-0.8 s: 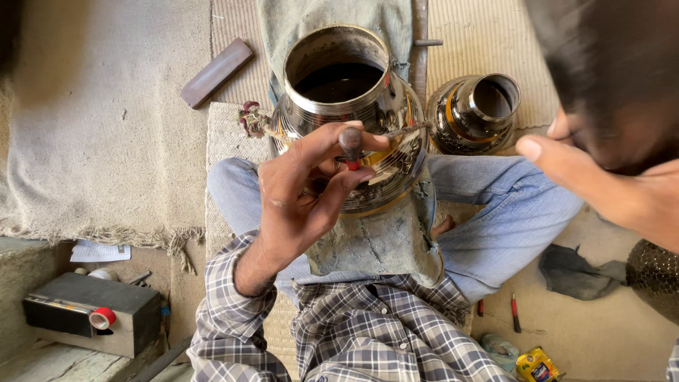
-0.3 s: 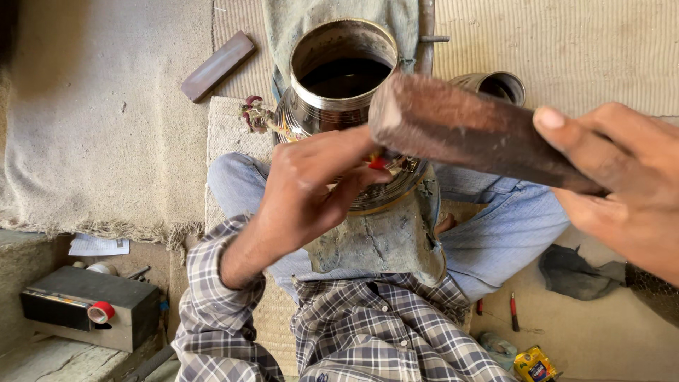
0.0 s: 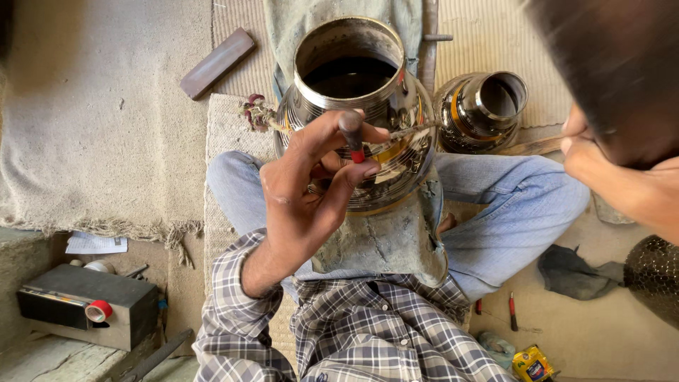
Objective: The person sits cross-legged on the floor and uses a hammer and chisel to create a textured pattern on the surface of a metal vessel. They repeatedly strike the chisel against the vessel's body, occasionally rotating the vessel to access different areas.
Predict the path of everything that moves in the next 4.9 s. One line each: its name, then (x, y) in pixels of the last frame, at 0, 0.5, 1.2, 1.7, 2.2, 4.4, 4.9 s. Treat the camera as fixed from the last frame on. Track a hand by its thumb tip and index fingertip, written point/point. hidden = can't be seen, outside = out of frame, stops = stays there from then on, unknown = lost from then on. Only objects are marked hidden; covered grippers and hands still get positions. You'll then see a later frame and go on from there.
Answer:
dark wooden striking stick: (615, 74) (460, 74) (497, 102) (585, 130) (543, 187) hidden hidden
metal chisel with red band: (355, 143) (359, 148) (394, 153) (418, 162) (427, 183) hidden hidden
left hand: (365, 164)/(352, 118) (374, 161)/(360, 121) (385, 170)/(393, 127) (403, 180)/(430, 135) (407, 193)/(460, 160) (338, 185)/(254, 174) (347, 191)/(274, 170)
right hand: (553, 153)/(563, 74) (555, 139)/(546, 36) (555, 159)/(556, 110) (548, 189)/(584, 142) (561, 213)/(579, 207) unknown

